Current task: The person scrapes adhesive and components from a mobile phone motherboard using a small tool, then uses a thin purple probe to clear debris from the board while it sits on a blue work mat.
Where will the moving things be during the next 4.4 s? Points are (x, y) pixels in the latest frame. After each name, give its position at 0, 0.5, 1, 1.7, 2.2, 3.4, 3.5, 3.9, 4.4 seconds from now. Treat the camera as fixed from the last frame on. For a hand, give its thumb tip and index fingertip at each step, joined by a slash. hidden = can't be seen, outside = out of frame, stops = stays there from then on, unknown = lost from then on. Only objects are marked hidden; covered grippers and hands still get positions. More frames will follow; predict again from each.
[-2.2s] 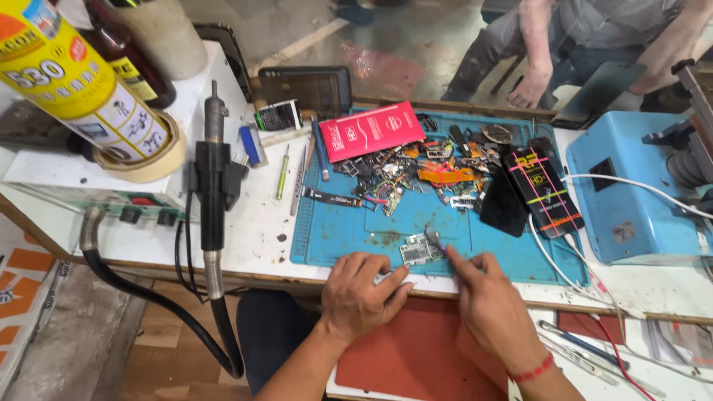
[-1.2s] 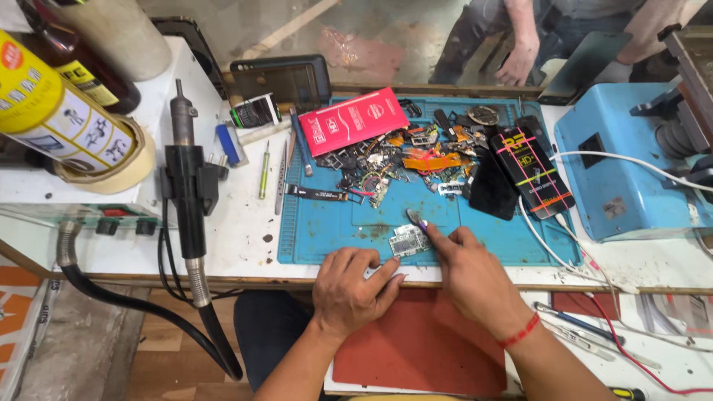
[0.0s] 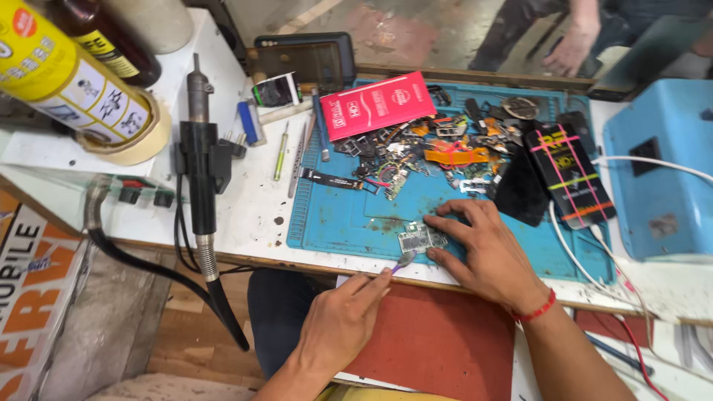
purple toothbrush: (394, 270) (395, 252) (403, 257) (410, 255) (395, 249) (398, 241) (403, 246) (401, 261) (386, 252)
left hand: (384, 294)/(391, 269) (369, 288)/(387, 251) (391, 286)/(402, 259) (387, 289)/(404, 258) (373, 277)/(394, 249) (376, 274)/(396, 244) (381, 276)/(400, 251) (380, 289)/(397, 265) (365, 289)/(379, 258)

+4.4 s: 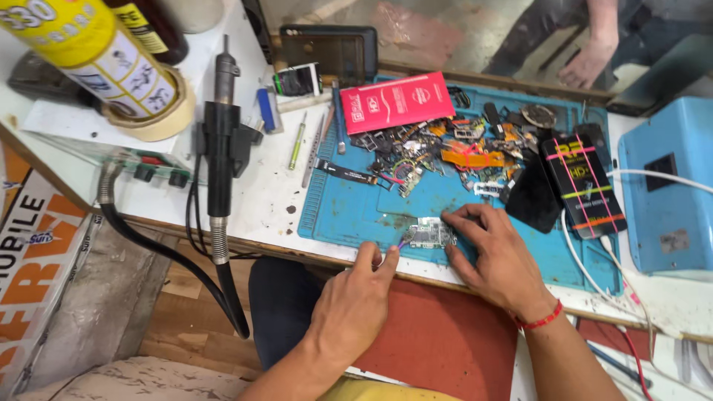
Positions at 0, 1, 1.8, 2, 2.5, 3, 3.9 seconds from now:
purple toothbrush: (399, 246) (415, 251) (406, 241) (404, 239) (405, 235) (413, 243) (408, 239)
left hand: (376, 281)/(391, 252) (396, 280)/(415, 256) (388, 265)/(404, 245) (387, 265)/(403, 243) (387, 262)/(403, 238) (393, 270)/(414, 245) (389, 268)/(407, 246)

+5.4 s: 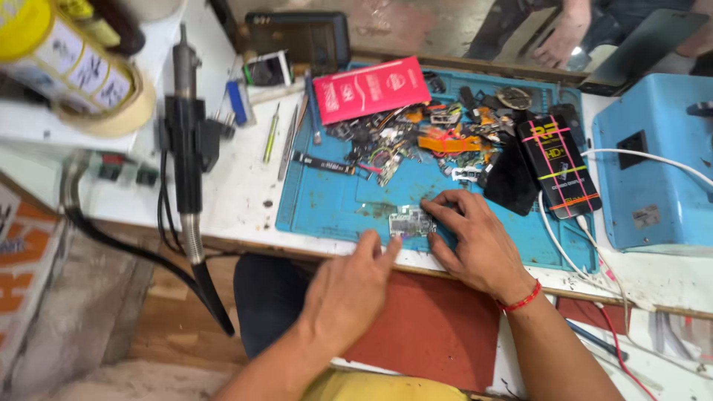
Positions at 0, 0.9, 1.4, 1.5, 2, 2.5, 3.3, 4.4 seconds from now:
purple toothbrush: (398, 237) (408, 246) (460, 237) (443, 238) (438, 216) (443, 221) (422, 243) (428, 238)
small phone motherboard: (411, 222) (416, 219) (415, 216) (416, 217) (411, 219) (412, 218) (421, 210) (418, 217)
left hand: (375, 267)/(394, 243) (401, 245)/(419, 237) (416, 235)/(403, 207) (416, 238)/(402, 214) (409, 239)/(400, 213) (401, 252)/(400, 231) (408, 251)/(404, 235) (402, 256)/(400, 242)
right hand: (433, 237)/(426, 203) (413, 274)/(411, 253) (478, 293)/(470, 241) (468, 291)/(453, 243) (451, 258)/(444, 219) (461, 261)/(447, 220) (441, 291)/(426, 234) (439, 287)/(431, 235)

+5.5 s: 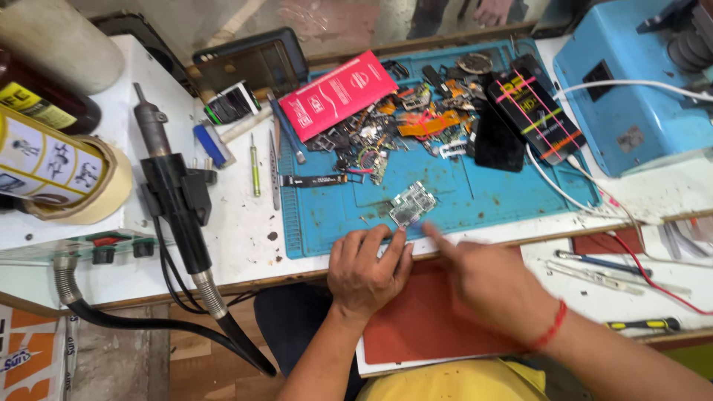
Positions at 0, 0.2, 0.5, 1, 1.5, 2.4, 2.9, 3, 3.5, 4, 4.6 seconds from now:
purple toothbrush: (419, 224) (428, 210) (415, 221) (417, 226) (417, 221) (428, 222) (436, 202) (430, 212) (424, 193) (437, 204) (412, 209)
right hand: (458, 273)/(422, 220) (458, 263)/(433, 207) (454, 264)/(424, 218) (455, 263)/(427, 221) (462, 267)/(420, 220) (458, 255)/(427, 219) (470, 243)/(442, 203) (462, 256)/(433, 214) (461, 229)/(433, 197) (465, 236)/(441, 204) (448, 240)/(421, 208)

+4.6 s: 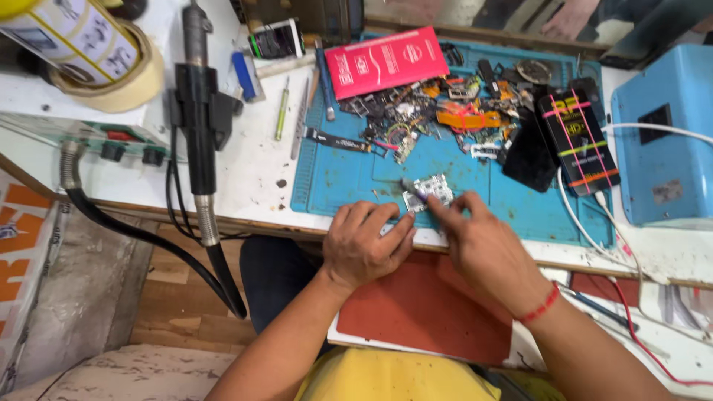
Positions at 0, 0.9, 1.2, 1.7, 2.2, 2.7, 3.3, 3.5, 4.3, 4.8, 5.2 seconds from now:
purple toothbrush: (424, 197) (427, 212) (428, 202) (450, 198) (442, 209) (431, 223) (447, 194) (446, 196) (442, 200) (438, 208) (447, 194)
right hand: (452, 237)/(434, 198) (450, 250)/(430, 216) (449, 243)/(433, 206) (467, 236)/(453, 200) (465, 256)/(445, 215) (444, 270)/(434, 232) (464, 231)/(449, 197) (465, 234)/(446, 200) (462, 242)/(444, 203) (458, 253)/(439, 213) (464, 230)/(451, 193)

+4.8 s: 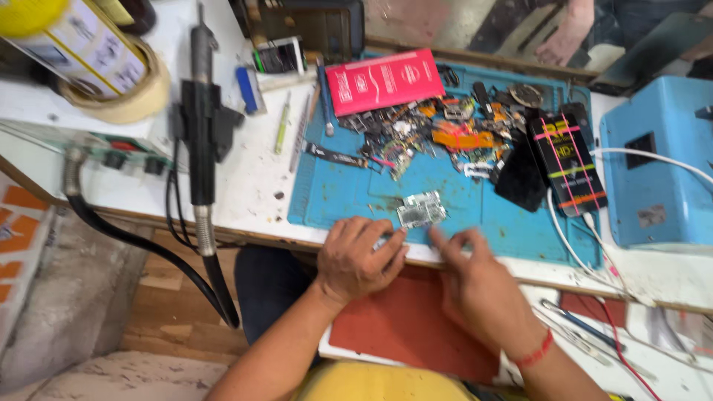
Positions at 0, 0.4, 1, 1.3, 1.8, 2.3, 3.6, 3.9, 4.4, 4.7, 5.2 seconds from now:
purple toothbrush: (432, 227) (441, 214) (435, 229) (417, 233) (431, 205) (420, 214) (444, 217) (452, 198) (438, 212) (452, 211) (421, 235)
right hand: (450, 273)/(432, 233) (457, 251)/(445, 214) (455, 271)/(440, 234) (440, 276)/(420, 237) (463, 242)/(438, 208) (468, 243)/(426, 215) (497, 234)/(450, 216) (499, 217)/(458, 197) (473, 247)/(441, 210) (474, 255)/(460, 213) (447, 279)/(424, 238)

